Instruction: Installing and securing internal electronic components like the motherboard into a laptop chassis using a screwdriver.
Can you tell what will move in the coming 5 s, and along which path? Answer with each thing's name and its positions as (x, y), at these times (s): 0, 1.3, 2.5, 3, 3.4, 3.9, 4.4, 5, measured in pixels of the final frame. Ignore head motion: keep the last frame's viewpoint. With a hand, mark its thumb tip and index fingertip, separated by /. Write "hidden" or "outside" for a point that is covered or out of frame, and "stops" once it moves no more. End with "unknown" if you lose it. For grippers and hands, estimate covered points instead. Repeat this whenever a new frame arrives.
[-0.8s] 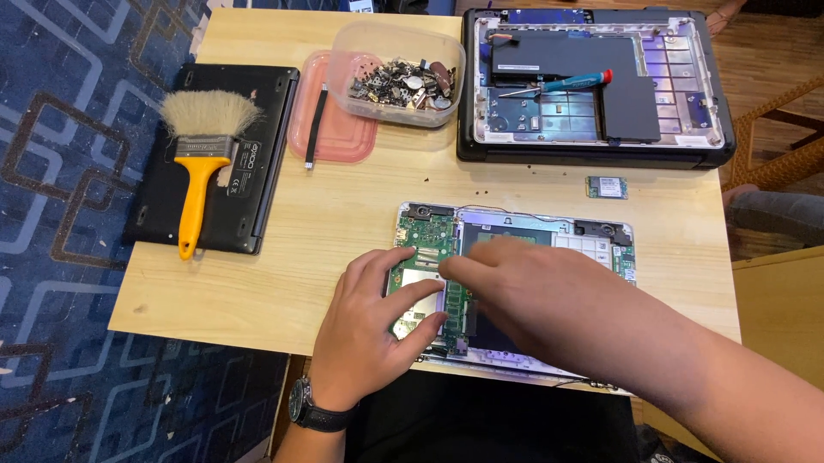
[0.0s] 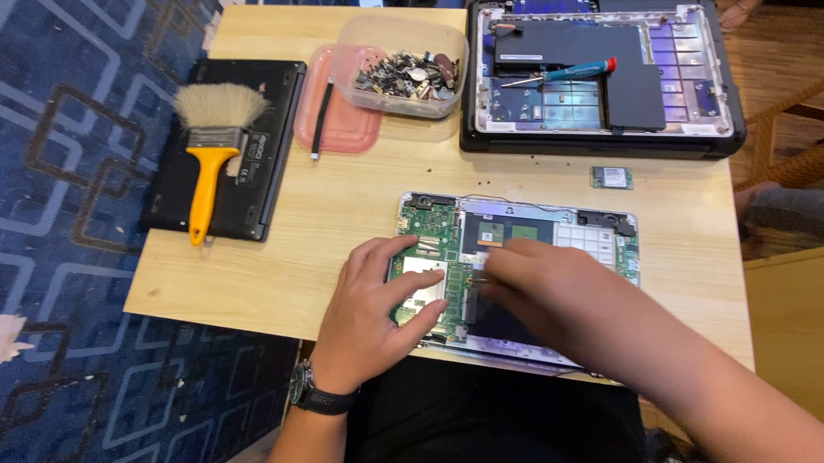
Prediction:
teal screwdriver with red cap: hidden (717, 297) hidden hidden hidden (490, 296) (439, 289) (424, 275)
left hand: (441, 302)/(441, 277) (382, 261)/(379, 238) (394, 350)/(396, 330) (393, 348)/(394, 334) (396, 355)/(393, 327) (390, 356)/(381, 320) (385, 352)/(379, 319) (383, 347)/(378, 321)
right hand: (489, 291)/(508, 292) (676, 258)/(698, 272) unknown

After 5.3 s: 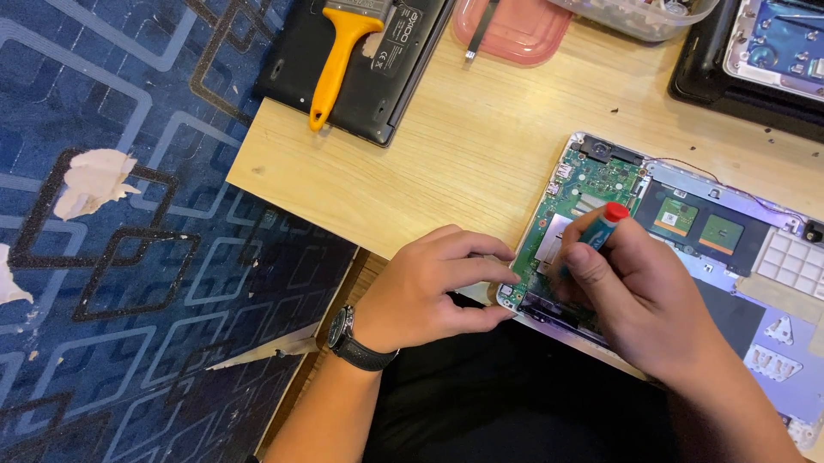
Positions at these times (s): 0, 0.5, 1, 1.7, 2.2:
teal screwdriver with red cap: (586, 246) (614, 248) (600, 261) (584, 266) (596, 263)
left hand: (513, 309)/(515, 282) (517, 322)/(525, 293) (536, 340)/(534, 332) (521, 332)/(526, 332) (521, 331)/(512, 324)
right hand: (575, 247)/(569, 269) (620, 241)/(599, 249) (598, 257)/(588, 268) (572, 263)/(567, 277) (592, 260)/(584, 265)

